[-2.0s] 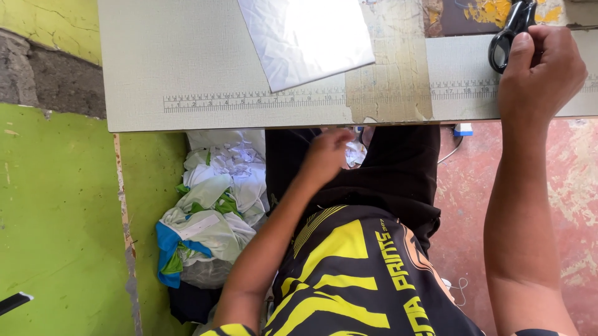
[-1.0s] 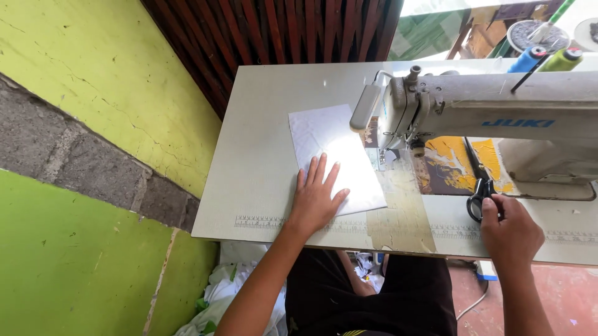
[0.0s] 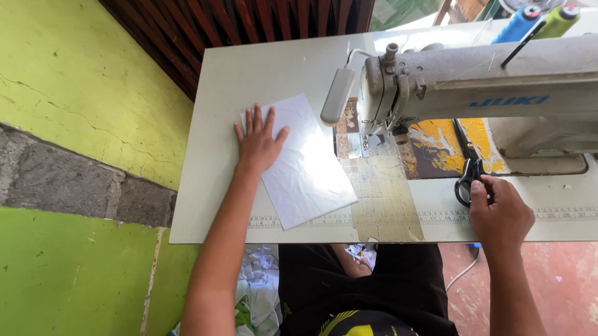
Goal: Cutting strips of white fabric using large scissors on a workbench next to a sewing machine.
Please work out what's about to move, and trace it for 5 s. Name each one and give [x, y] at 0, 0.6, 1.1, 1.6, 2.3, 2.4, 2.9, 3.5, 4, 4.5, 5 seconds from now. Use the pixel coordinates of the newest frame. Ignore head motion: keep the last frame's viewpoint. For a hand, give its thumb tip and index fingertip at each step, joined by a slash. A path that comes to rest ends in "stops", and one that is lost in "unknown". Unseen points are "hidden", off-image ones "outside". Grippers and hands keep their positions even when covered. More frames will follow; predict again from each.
large black scissors: [470, 157] [470, 159] [471, 157] [473, 157] [492, 172] [491, 173] [493, 168] [494, 178] [520, 217] outside outside
left hand: [286, 126]/[270, 107] [334, 186]/[321, 158] [358, 171]/[357, 155] [349, 128]/[338, 112] [358, 191]/[347, 167] [410, 195]/[401, 167] [510, 321]/[517, 279] [353, 275]/[347, 250] [325, 270]/[313, 250] [338, 272]/[328, 252] [357, 271]/[348, 245]
right hand: [480, 185]/[482, 179] [478, 185]/[481, 181] [479, 184]/[482, 180] [469, 188]/[483, 180] [500, 185]/[490, 193] [503, 185]/[492, 194] [524, 181]/[494, 189] [504, 188]/[490, 195] [537, 240]/[515, 241] outside outside/[582, 278]

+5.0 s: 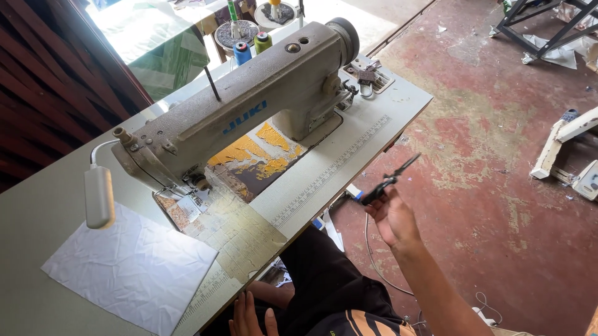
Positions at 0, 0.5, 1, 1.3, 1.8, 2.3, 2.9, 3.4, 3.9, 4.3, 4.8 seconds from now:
large black scissors: [390, 180] [339, 246] outside outside outside outside outside outside outside outside outside
left hand: [270, 309]/[249, 294] [203, 333]/[195, 321] outside/[143, 330] outside/[135, 335] outside outside outside outside outside outside outside
right hand: [388, 187]/[378, 192] [365, 262]/[353, 273] outside outside outside outside outside outside outside outside outside

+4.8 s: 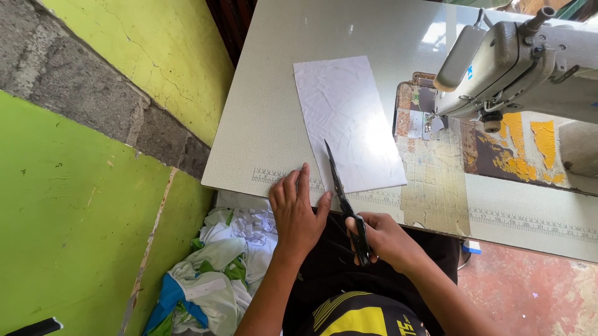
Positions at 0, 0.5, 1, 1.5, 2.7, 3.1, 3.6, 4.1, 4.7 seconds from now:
large black scissors: [343, 202] [342, 198] [339, 183] [336, 172] [328, 144] [326, 143] [321, 124] [320, 118] [317, 111]
left hand: [330, 194]/[307, 166] [329, 194]/[318, 168] stops
right hand: [344, 217]/[351, 239] [342, 214]/[350, 235] [339, 195]/[341, 215] [336, 179]/[338, 200] [325, 149]/[335, 177] [323, 150]/[335, 173] [319, 126]/[327, 155] [317, 118]/[325, 148] [312, 113]/[322, 137]

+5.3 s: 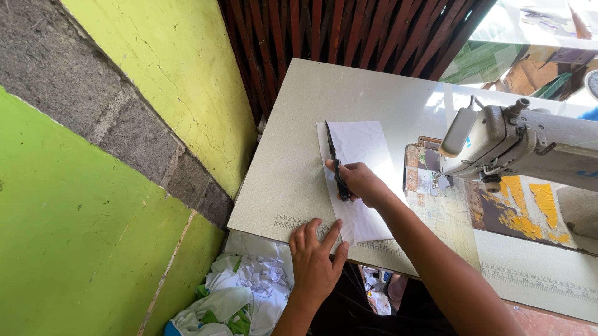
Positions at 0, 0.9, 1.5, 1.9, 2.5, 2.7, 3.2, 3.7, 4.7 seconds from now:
large black scissors: [335, 161] [391, 298] [386, 312] [380, 304] [380, 298] [375, 285] [372, 280] [369, 261] [362, 235]
right hand: [327, 160]/[337, 182] outside [392, 333]/outside [382, 328]/outside [386, 321]/outside [378, 306]/[387, 327] [378, 300]/[385, 323] [370, 278]/[377, 298] [362, 248]/[365, 270]

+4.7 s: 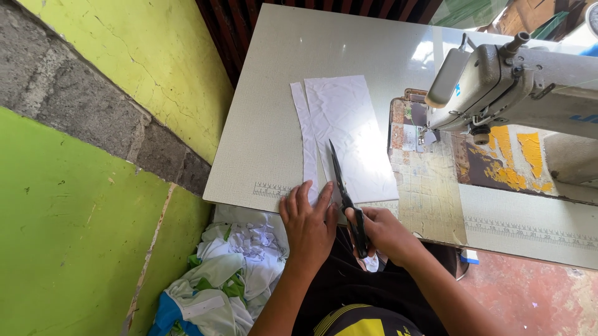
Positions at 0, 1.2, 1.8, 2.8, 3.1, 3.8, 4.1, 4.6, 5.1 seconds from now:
large black scissors: [345, 196] [341, 169] [336, 164] [332, 147] [331, 146] [329, 136] [328, 125] [327, 123] [326, 115]
right hand: [345, 210]/[349, 231] [344, 176]/[350, 206] [334, 171]/[343, 194] [329, 150]/[338, 174] [328, 149]/[333, 174] [321, 140]/[329, 160] [324, 125]/[330, 152] [324, 121]/[328, 147] [320, 114]/[329, 137]

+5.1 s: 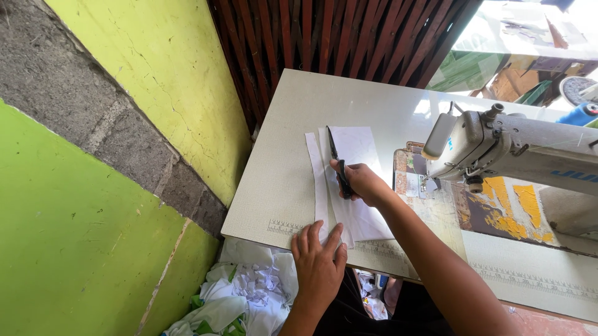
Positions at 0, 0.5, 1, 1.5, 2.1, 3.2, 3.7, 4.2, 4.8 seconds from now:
large black scissors: [337, 162] [367, 214] [395, 322] [387, 316] [377, 309] [371, 290] [370, 284] [365, 262] [361, 241]
left hand: [343, 244]/[340, 224] [340, 238]/[334, 217] [348, 233]/[343, 216] [348, 242]/[345, 221] stops
right hand: [332, 161]/[340, 182] [377, 235]/[373, 249] outside outside [381, 333]/outside [374, 309]/[379, 329] [372, 303]/[377, 323] [365, 281]/[372, 298] [363, 254]/[365, 278]

